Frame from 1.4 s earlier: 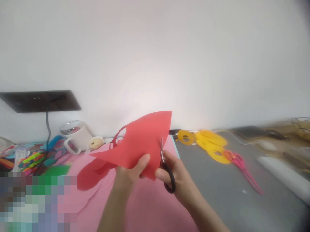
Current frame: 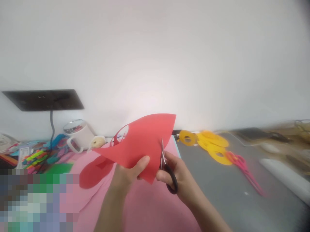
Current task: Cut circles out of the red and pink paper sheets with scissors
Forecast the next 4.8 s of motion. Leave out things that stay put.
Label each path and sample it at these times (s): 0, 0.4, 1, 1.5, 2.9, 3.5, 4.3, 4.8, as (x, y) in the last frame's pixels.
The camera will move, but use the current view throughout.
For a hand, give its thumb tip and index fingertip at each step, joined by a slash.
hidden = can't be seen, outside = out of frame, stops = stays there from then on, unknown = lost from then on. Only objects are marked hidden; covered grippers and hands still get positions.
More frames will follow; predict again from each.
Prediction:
red paper sheet: (145, 142) (145, 143) (144, 143) (144, 143) (142, 146) (165, 132) (153, 138) (153, 138)
black-handled scissors: (165, 166) (164, 166) (163, 166) (163, 165) (163, 166) (179, 158) (167, 161) (166, 162)
left hand: (148, 155)/(144, 157) (147, 156)/(142, 156) (146, 155)/(142, 157) (144, 156)/(141, 153) (143, 159)/(141, 156) (158, 193)/(155, 137) (151, 149)/(145, 150) (149, 149)/(146, 149)
right hand: (155, 174)/(154, 166) (156, 174)/(150, 163) (151, 174)/(153, 167) (150, 178)/(153, 162) (149, 177)/(156, 169) (164, 157)/(169, 159) (152, 160)/(157, 156) (150, 165)/(160, 165)

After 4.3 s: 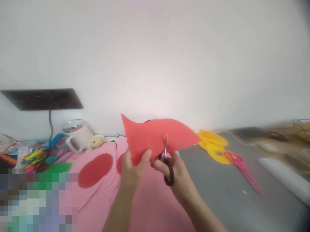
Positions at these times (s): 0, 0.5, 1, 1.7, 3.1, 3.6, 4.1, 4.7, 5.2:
black-handled scissors: (166, 160) (165, 161) (165, 161) (165, 162) (166, 161) (164, 161) (164, 162) (160, 165) (160, 165)
right hand: (151, 159)/(156, 155) (149, 164)/(159, 164) (146, 170)/(158, 164) (148, 165)/(158, 164) (151, 159)/(153, 155) (150, 160)/(153, 155) (149, 163)/(155, 164) (144, 169)/(157, 167) (145, 169)/(157, 167)

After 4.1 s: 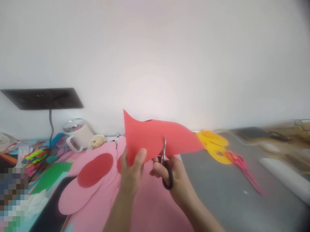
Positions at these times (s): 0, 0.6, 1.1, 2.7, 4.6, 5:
red paper sheet: (153, 138) (150, 141) (150, 141) (149, 140) (146, 133) (150, 136)
black-handled scissors: (164, 162) (160, 165) (161, 165) (161, 165) (157, 167) (162, 164)
left hand: (148, 148)/(150, 152) (152, 148)/(149, 160) (151, 148)/(149, 157) (152, 146)/(152, 164) (142, 143)/(139, 143) (148, 145)/(143, 148)
right hand: (150, 163)/(156, 164) (145, 169)/(157, 167) (146, 169)/(157, 167) (147, 169)/(154, 171) (144, 173)/(145, 167) (148, 165)/(156, 170)

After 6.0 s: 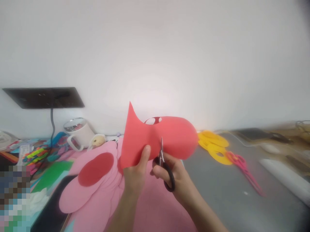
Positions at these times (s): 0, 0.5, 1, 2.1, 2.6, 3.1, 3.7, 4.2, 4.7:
left hand: (150, 146)/(144, 146) (148, 146)/(144, 147) (147, 145)/(144, 149) (152, 147)/(150, 157) (151, 148)/(149, 157) (150, 147)/(146, 149) (149, 148)/(145, 151) unknown
right hand: (150, 167)/(158, 171) (150, 168)/(158, 174) (150, 169)/(153, 170) (149, 171)/(151, 167) (148, 169)/(154, 169) (148, 169)/(157, 171) (147, 171)/(154, 173) stops

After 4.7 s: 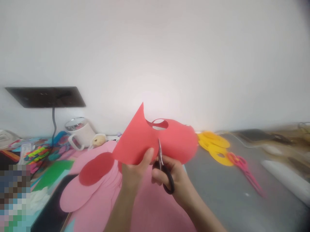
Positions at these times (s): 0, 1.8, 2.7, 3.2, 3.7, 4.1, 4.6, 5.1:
left hand: (151, 148)/(147, 154) (150, 149)/(146, 153) (157, 150)/(154, 155) (156, 150)/(155, 157) (156, 150)/(154, 162) stops
right hand: (148, 171)/(153, 171) (149, 174)/(153, 172) (149, 174)/(160, 170) (151, 170)/(159, 171) (150, 170)/(158, 173) (150, 171)/(158, 174) (150, 173)/(157, 174) (149, 174)/(150, 169)

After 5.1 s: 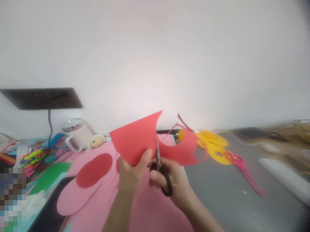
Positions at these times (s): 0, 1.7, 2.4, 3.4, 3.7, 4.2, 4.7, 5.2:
right hand: (146, 175)/(147, 170) (145, 173)/(151, 172) (147, 171)/(154, 171) (144, 176)/(152, 173) (144, 177)/(154, 169) (146, 179)/(157, 169) stops

